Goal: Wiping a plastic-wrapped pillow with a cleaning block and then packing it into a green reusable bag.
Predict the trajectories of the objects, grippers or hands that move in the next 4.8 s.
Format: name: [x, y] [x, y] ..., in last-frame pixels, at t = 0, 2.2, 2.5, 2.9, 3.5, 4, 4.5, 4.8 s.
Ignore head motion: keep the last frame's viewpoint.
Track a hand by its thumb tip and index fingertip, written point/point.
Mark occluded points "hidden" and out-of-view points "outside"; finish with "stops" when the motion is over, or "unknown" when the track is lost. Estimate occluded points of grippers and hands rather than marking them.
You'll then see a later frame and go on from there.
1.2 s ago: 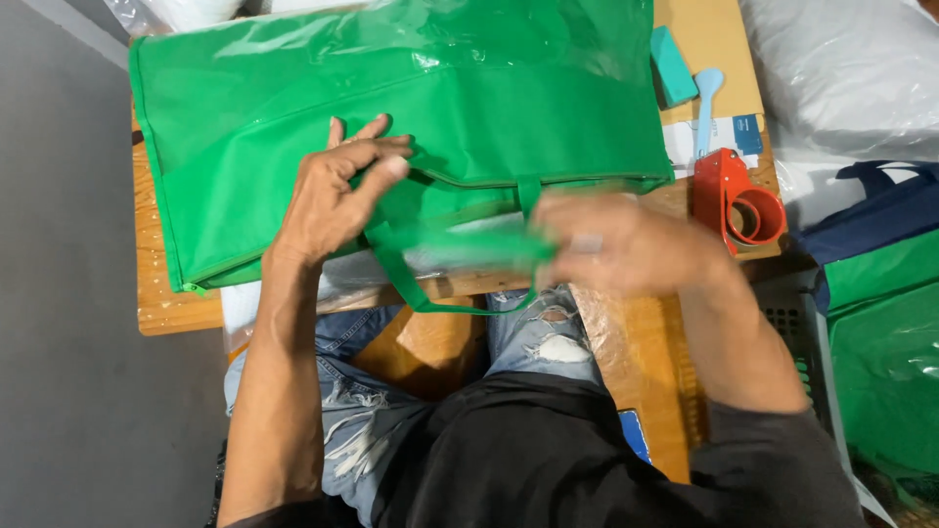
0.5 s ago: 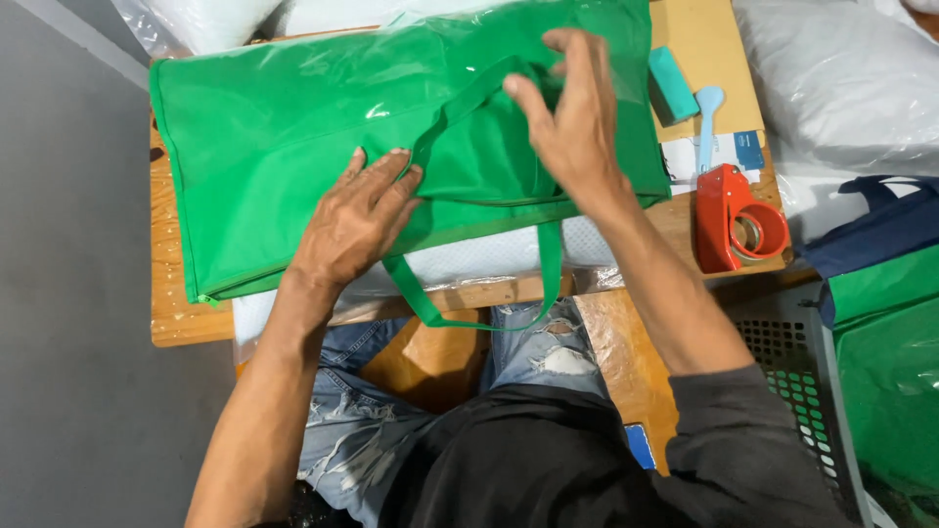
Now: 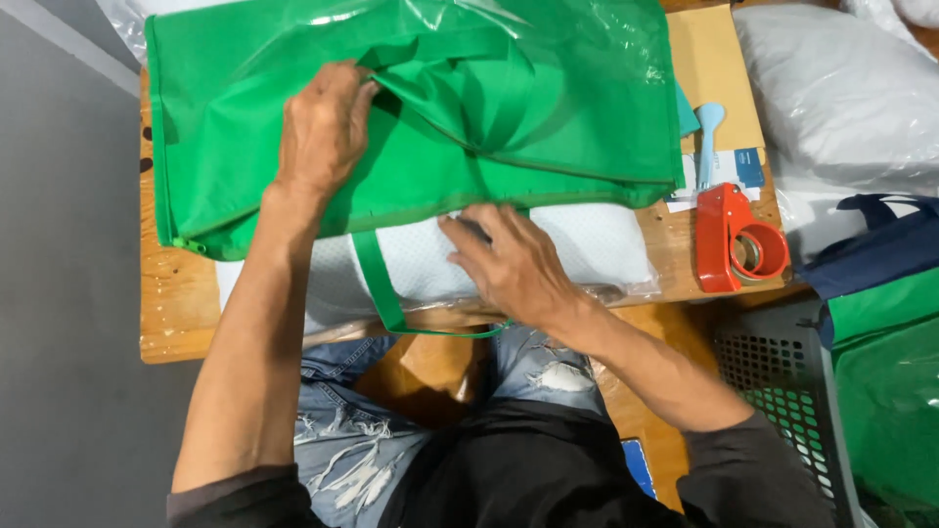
green reusable bag: [414, 110] [383, 18] [380, 13] [373, 10] [363, 6] [348, 15] [361, 20] [380, 18]
plastic-wrapped white pillow: [425, 264] [425, 264] [425, 264] [382, 140] [380, 144] [416, 165] [434, 176] [441, 180]
right hand: [449, 250]/[444, 223] [423, 36]/[423, 55] [437, 32]/[446, 60] [331, 80]/[390, 75] [406, 52]/[454, 83] [418, 41]/[426, 47] [525, 57]/[557, 81] [620, 33]/[633, 58]

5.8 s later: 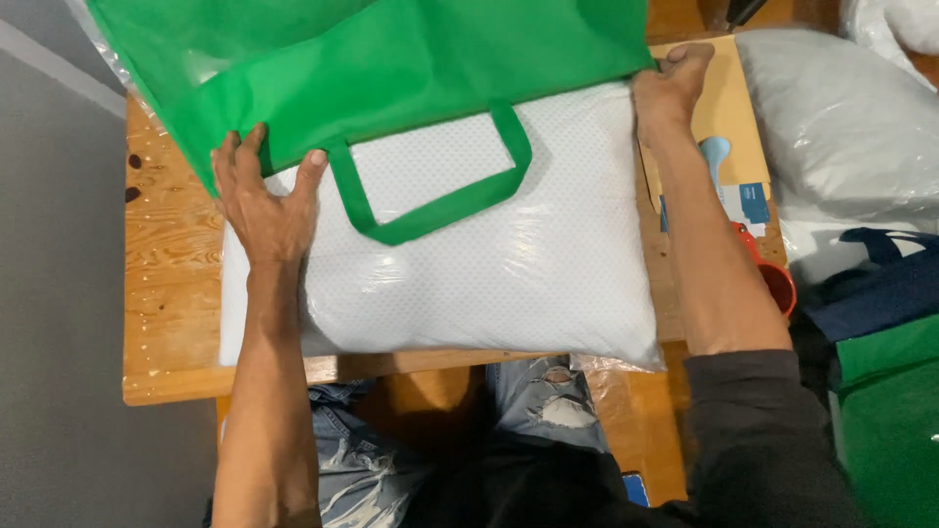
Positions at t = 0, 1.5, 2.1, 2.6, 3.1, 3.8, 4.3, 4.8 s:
green reusable bag: [381, 51] [395, 77] [404, 72] [428, 82] [443, 105] [437, 101] [425, 117] [386, 95]
plastic-wrapped white pillow: [440, 227] [440, 227] [432, 226] [429, 210] [429, 215] [428, 214] [427, 231] [403, 195]
left hand: [322, 157]/[260, 128] [304, 171]/[248, 152] [622, 241]/[604, 188] [593, 209]/[584, 161] [590, 223]/[577, 223] [200, 160]/[197, 140] [233, 245]/[225, 235] [238, 284]/[236, 271]
right hand: [660, 85]/[671, 61] [657, 128]/[662, 146] [657, 141]/[658, 114] [633, 205]/[638, 187] [629, 244]/[631, 239] [393, 413]/[379, 393] [338, 348]/[298, 334] [341, 291]/[309, 252]

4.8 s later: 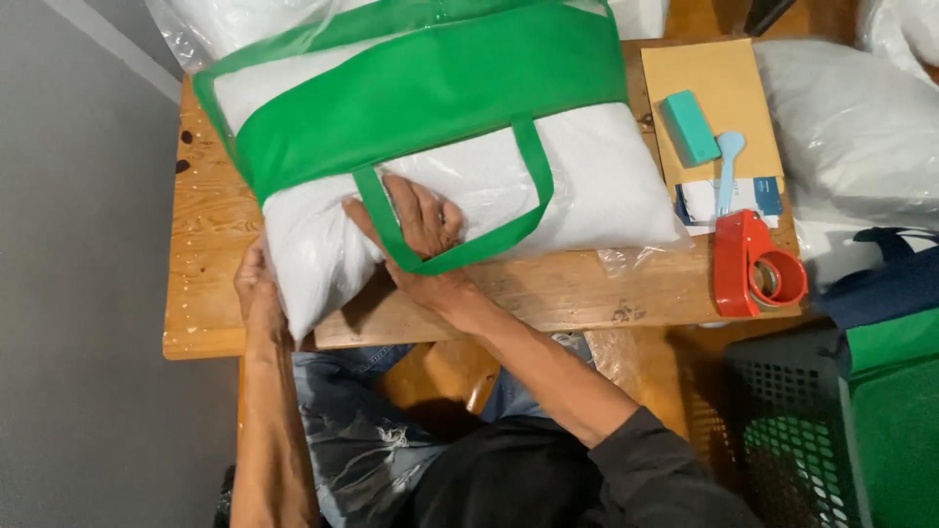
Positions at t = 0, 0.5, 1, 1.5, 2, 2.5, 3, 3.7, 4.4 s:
green reusable bag: [418, 76] [420, 79] [429, 88] [423, 77] [422, 81] [431, 81] [431, 90] [432, 91] [443, 80]
plastic-wrapped white pillow: [433, 158] [446, 153] [453, 162] [458, 156] [451, 155] [453, 162] [452, 160] [449, 151] [474, 118]
left hand: [272, 246]/[271, 235] [294, 271]/[247, 231] [323, 224]/[293, 207] [326, 220]/[289, 203] [332, 218]/[297, 208] [336, 217]/[301, 210] [339, 224]/[305, 208] [319, 234]/[289, 207] [616, 298]/[633, 252]
right hand: [372, 244]/[347, 202] [640, 141]/[652, 103] [598, 162]/[617, 131] [602, 163]/[628, 130] [603, 158]/[630, 128] [605, 159]/[632, 131] [604, 166]/[633, 135] [612, 161]/[641, 112] [647, 147]/[645, 129]

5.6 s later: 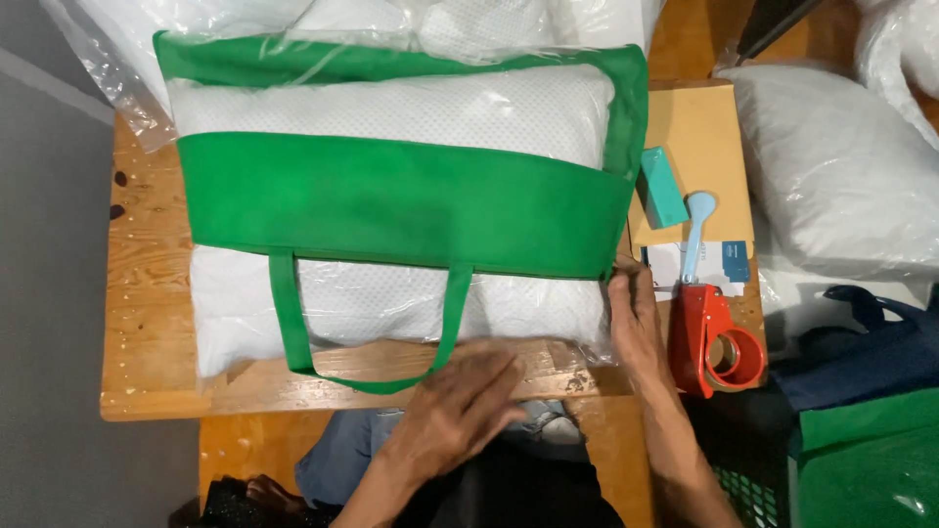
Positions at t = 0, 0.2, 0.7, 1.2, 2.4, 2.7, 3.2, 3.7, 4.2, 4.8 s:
green reusable bag: [403, 164] [391, 163] [415, 157] [398, 152] [379, 139] [377, 130] [381, 133] [373, 140] [372, 130] [383, 123]
plastic-wrapped white pillow: [399, 217] [399, 217] [415, 220] [411, 197] [399, 187] [395, 180] [398, 181] [396, 181] [394, 170] [404, 162]
left hand: [528, 412]/[520, 367] [269, 417]/[265, 396] [195, 251]/[194, 226] [228, 312]/[222, 294] [229, 308]/[213, 287] [238, 299]/[227, 279] [234, 301]/[226, 284] [232, 296]/[219, 284] [227, 287]/[216, 278] [232, 278]/[222, 272]
right hand: [621, 278]/[615, 263] [588, 340]/[628, 291] [316, 395]/[319, 365] [309, 284]/[308, 277] [532, 322]/[557, 296] [534, 328]/[558, 299] [537, 361]/[567, 329] [548, 347]/[582, 321] [547, 342]/[580, 317] [560, 300]/[588, 300]

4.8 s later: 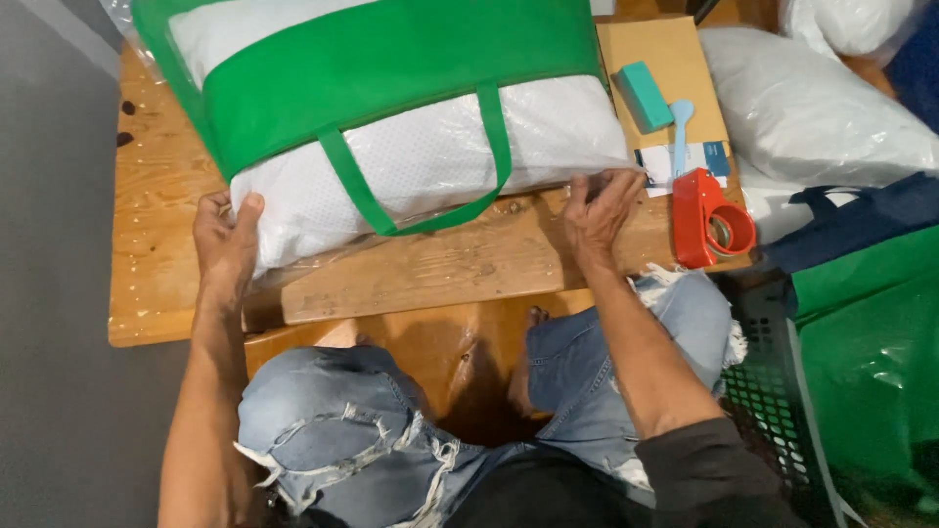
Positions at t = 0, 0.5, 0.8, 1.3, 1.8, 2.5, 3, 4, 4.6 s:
green reusable bag: [393, 53] [391, 53] [388, 49] [406, 74] [406, 78] [410, 91] [419, 89] [417, 93] [403, 94]
plastic-wrapped white pillow: [411, 97] [408, 102] [402, 95] [416, 126] [438, 110] [412, 122] [450, 98] [421, 130] [415, 116]
left hand: [252, 193]/[239, 194] [253, 191]/[238, 192] [248, 192]/[239, 200] [291, 193]/[253, 169] [584, 200]/[622, 168] [573, 190]/[595, 168] [555, 236]/[546, 181] [238, 193]/[239, 202] [205, 206]/[204, 198]
right hand: [580, 178]/[603, 182] [629, 82]/[647, 76] [586, 97]/[596, 81] [606, 150]/[603, 137] [629, 146]/[616, 141] [624, 165]/[624, 177] [626, 174]/[622, 160] [331, 250]/[345, 258] [330, 252]/[347, 254]

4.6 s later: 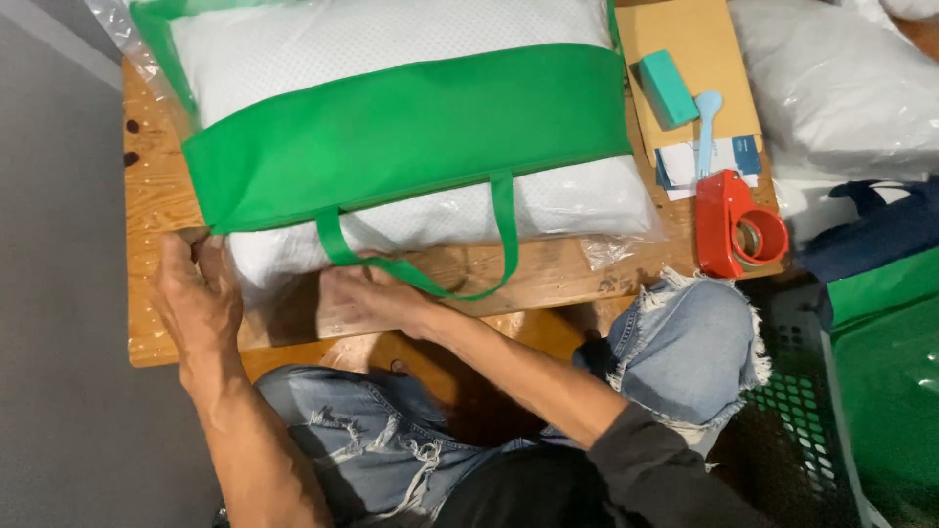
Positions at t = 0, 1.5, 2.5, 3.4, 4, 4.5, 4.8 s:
green reusable bag: [403, 100] [399, 97] [400, 88] [418, 89] [424, 92] [419, 86] [414, 89]
plastic-wrapped white pillow: [414, 129] [404, 134] [403, 121] [422, 119] [436, 119] [437, 106] [436, 103]
left hand: [204, 242]/[201, 235] [582, 207]/[599, 180] [565, 192]/[591, 166] [252, 146]/[215, 125] [254, 248]/[248, 207] [219, 220]/[228, 211] [213, 231]/[220, 225]
right hand: [331, 282]/[351, 275] [642, 160]/[614, 143] [639, 183]/[627, 163] [643, 203]/[644, 173] [305, 260]/[323, 280] [289, 205]/[286, 217] [297, 182]/[297, 181]

